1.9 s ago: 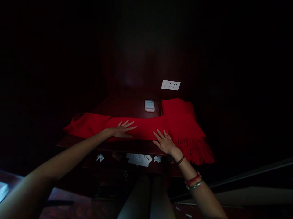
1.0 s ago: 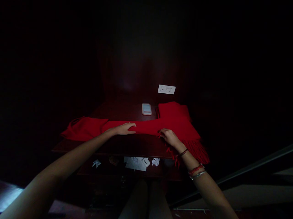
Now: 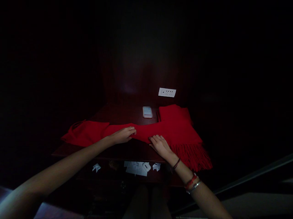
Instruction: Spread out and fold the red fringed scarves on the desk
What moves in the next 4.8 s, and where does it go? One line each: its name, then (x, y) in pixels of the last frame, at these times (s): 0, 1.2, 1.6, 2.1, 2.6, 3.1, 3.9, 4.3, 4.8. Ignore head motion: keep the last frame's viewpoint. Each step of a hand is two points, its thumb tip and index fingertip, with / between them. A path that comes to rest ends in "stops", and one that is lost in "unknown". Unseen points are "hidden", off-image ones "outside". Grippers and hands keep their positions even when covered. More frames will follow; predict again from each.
red fringed scarf: (140, 133) (139, 138) (139, 137) (138, 138) (137, 138) (137, 137) (137, 136) (135, 134) (134, 132)
left hand: (131, 136)/(135, 136) (140, 138)/(145, 134) (142, 133)/(147, 129) (143, 136)/(147, 130) (143, 135)/(148, 130) (144, 134)/(148, 128) (139, 127)/(141, 123) (133, 126)/(133, 125) (133, 121)/(133, 123)
right hand: (152, 143)/(149, 140) (152, 146)/(147, 142) (153, 146)/(146, 142) (154, 145)/(147, 140) (150, 145)/(148, 139) (148, 147)/(150, 138) (150, 148)/(148, 139) (144, 142)/(139, 139) (144, 136)/(141, 134)

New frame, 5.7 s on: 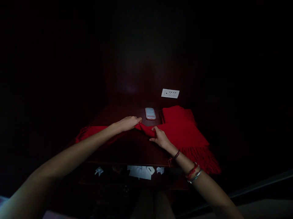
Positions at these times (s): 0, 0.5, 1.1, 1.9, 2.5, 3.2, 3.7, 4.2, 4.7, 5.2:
red fringed scarf: (145, 130) (146, 130) (145, 129) (143, 131) (142, 133) (141, 135) (142, 144) (150, 143) (170, 132) (180, 139)
left hand: (138, 123)/(139, 124) (140, 128)/(138, 128) (138, 126)/(139, 127) (140, 130)/(141, 131) (135, 128)/(136, 130) (137, 131)/(137, 133) (140, 133)/(137, 136) (147, 131)/(145, 130) (181, 115)/(184, 108) (195, 123)/(196, 118)
right hand: (150, 140)/(151, 131) (158, 132)/(157, 130) (151, 129)/(152, 130) (147, 132)/(147, 132) (149, 133)/(149, 130) (147, 134)/(145, 132) (160, 143)/(155, 141) (167, 148)/(161, 142) (196, 136)/(192, 128) (209, 144)/(203, 138)

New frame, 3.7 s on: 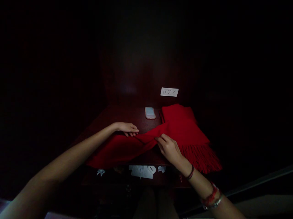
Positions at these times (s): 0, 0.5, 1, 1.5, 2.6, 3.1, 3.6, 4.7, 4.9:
red fringed scarf: (142, 143) (149, 142) (169, 131) (180, 138) (174, 130) (168, 130) (171, 130) (170, 133) (171, 133)
left hand: (139, 132)/(137, 136) (147, 130)/(145, 130) (180, 113)/(184, 106) (195, 121)/(196, 116) unknown
right hand: (159, 142)/(154, 140) (167, 146)/(161, 141) (195, 134)/(191, 125) (209, 141)/(204, 136) (171, 123)/(167, 119) (177, 120)/(176, 119) (177, 139)/(172, 136) (177, 143)/(175, 142) (177, 142)/(175, 141)

